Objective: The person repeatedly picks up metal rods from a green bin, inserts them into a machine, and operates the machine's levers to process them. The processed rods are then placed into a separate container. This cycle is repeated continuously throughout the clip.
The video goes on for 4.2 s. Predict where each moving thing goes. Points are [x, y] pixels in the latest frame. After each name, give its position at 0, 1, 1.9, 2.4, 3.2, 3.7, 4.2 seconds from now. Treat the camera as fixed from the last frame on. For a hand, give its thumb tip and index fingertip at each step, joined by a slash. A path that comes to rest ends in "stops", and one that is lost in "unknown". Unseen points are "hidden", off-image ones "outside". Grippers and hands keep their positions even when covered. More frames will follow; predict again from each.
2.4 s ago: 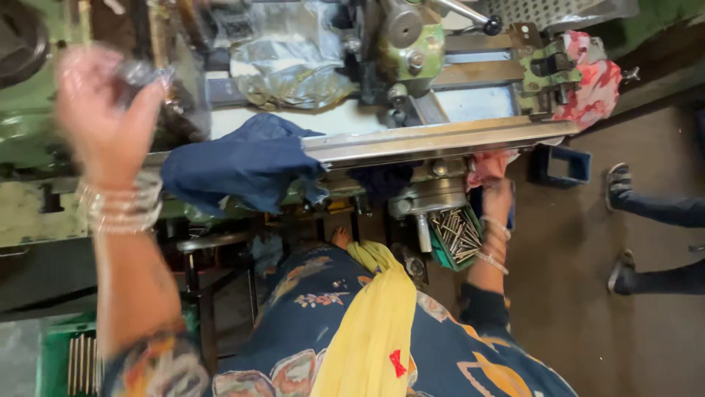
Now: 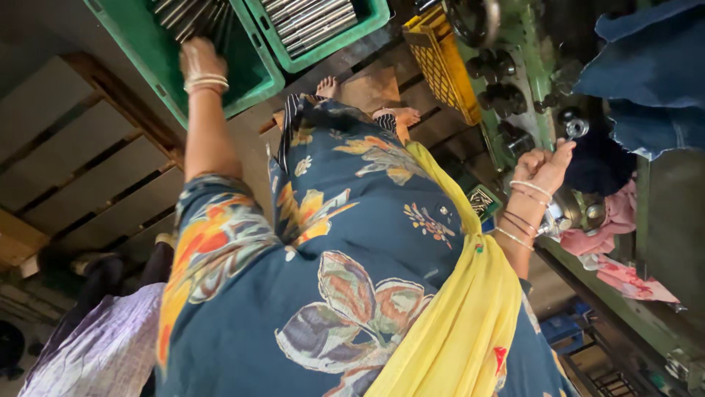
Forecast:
metal clamp collar (driving dog): [575, 127] [516, 21] [503, 23] [493, 70] [543, 119] [551, 120] outside
small metal key wrench: [568, 140] hidden hidden hidden hidden outside hidden
steel rod: hidden outside [440, 18] [451, 21] hidden hidden [378, 54]
left hand: [217, 49]/[209, 44] outside [524, 37]/[523, 7] [511, 73]/[501, 51] [565, 140]/[543, 157] [574, 146]/[549, 163] [433, 5]/[428, 33]
right hand: [578, 143]/[564, 140] [520, 36]/[512, 43] [516, 28]/[488, 51] [501, 72]/[478, 91] outside outside [498, 154]/[497, 149]

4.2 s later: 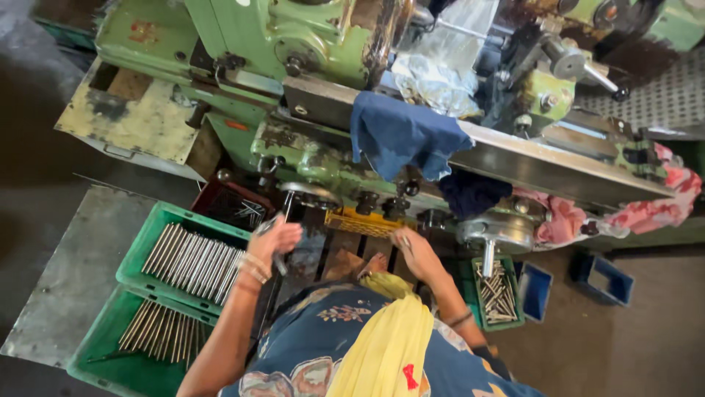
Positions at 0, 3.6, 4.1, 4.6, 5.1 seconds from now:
metal clamp collar (driving dog): [264, 227] hidden hidden [406, 22] [406, 22]
steel rod: [279, 260] hidden hidden [439, 38] [439, 38]
steel tailstock lever with black knob: [601, 78] [592, 86] stops
right hand: [401, 239]/[398, 237] [609, 100]/[604, 102] [606, 117]/[610, 113] [619, 209]/[615, 202] [515, 238]/[514, 234]

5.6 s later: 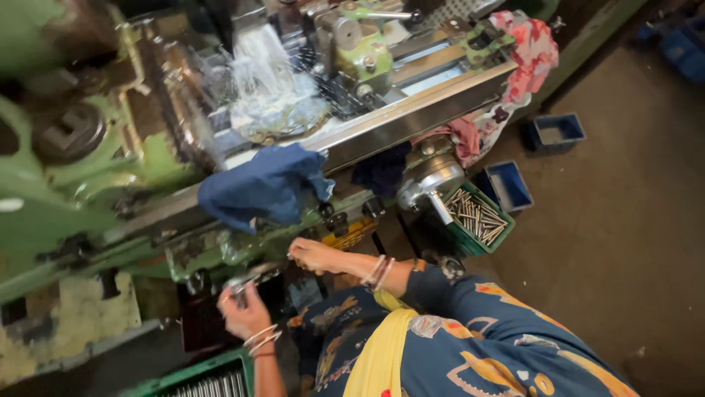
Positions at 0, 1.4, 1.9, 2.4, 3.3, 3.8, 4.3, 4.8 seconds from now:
metal clamp collar (driving dog): [237, 289] [250, 264] [340, 179] [356, 159] [296, 233] [250, 252] [234, 266] [235, 306]
small metal key wrench: hidden hidden [350, 181] [366, 165] [308, 239] [263, 258] hidden hidden
steel rod: hidden hidden hidden hidden hidden [258, 292] [222, 299] [171, 309]
left hand: [248, 284]/[231, 289] [258, 261]/[247, 265] unknown
right hand: [292, 251]/[293, 256] [261, 253]/[262, 256] [350, 178]/[352, 184] [367, 161]/[367, 168] [310, 230]/[307, 238] [268, 250]/[265, 260] [250, 252]/[252, 261] [254, 284]/[278, 301]

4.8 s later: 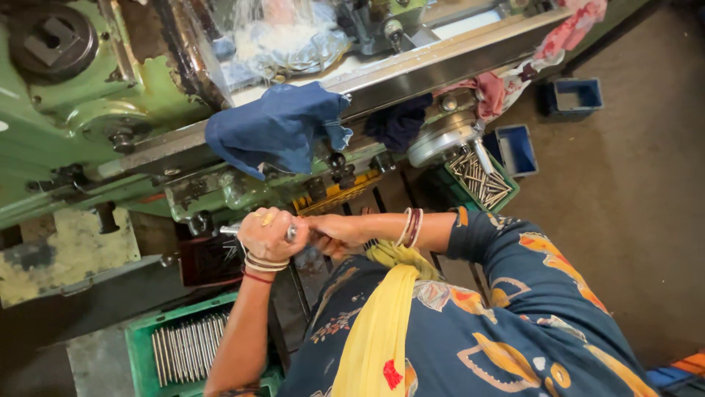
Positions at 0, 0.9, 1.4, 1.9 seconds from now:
metal clamp collar (driving dog): [291, 233] outside hidden hidden
steel rod: [233, 230] [287, 61] outside hidden
left hand: [299, 217]/[288, 229] outside outside outside
right hand: [298, 217]/[321, 234] outside outside outside

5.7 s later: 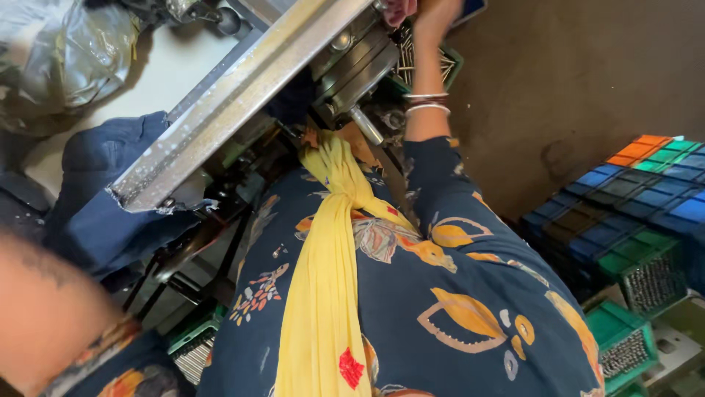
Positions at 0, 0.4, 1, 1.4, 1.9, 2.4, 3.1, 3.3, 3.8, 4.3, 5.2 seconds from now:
metal clamp collar (driving dog): hidden hidden [177, 254] [182, 276] [165, 294] [218, 270] [164, 197] [208, 153] [266, 114] [230, 131] [229, 163]
small metal key wrench: hidden hidden [194, 231] [192, 263] hidden hidden hidden hidden hidden hidden [242, 160]
steel rod: hidden hidden [159, 272] [154, 288] [148, 309] [191, 316] [202, 264] hidden hidden hidden hidden

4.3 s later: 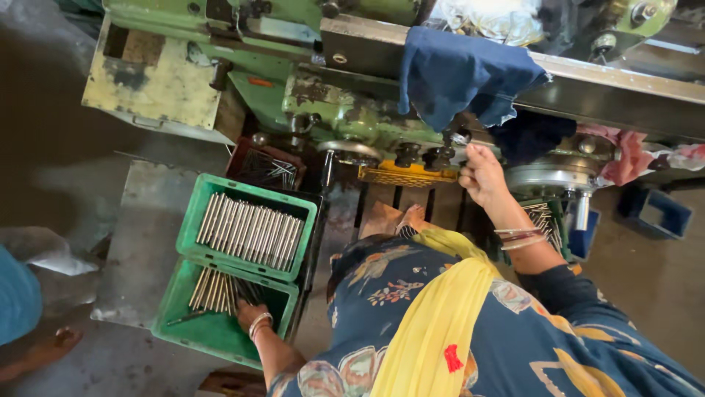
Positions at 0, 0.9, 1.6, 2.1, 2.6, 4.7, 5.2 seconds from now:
metal clamp collar (driving dog): [459, 138] [427, 153] [414, 150] [395, 136] [382, 147] hidden hidden
small metal key wrench: hidden [436, 161] [424, 156] [403, 145] [397, 149] hidden hidden
steel rod: hidden hidden hidden [304, 163] [376, 190] hidden hidden
left hand: [255, 299]/[242, 297] [261, 281]/[257, 284] [229, 299]/[228, 299] [303, 171]/[306, 167] [390, 153]/[388, 140] unknown
right hand: [471, 147]/[473, 153] [439, 157]/[438, 164] [428, 155]/[427, 160] [415, 144]/[408, 153] [412, 146]/[408, 156] [691, 34]/[692, 19] [692, 30]/[692, 17]

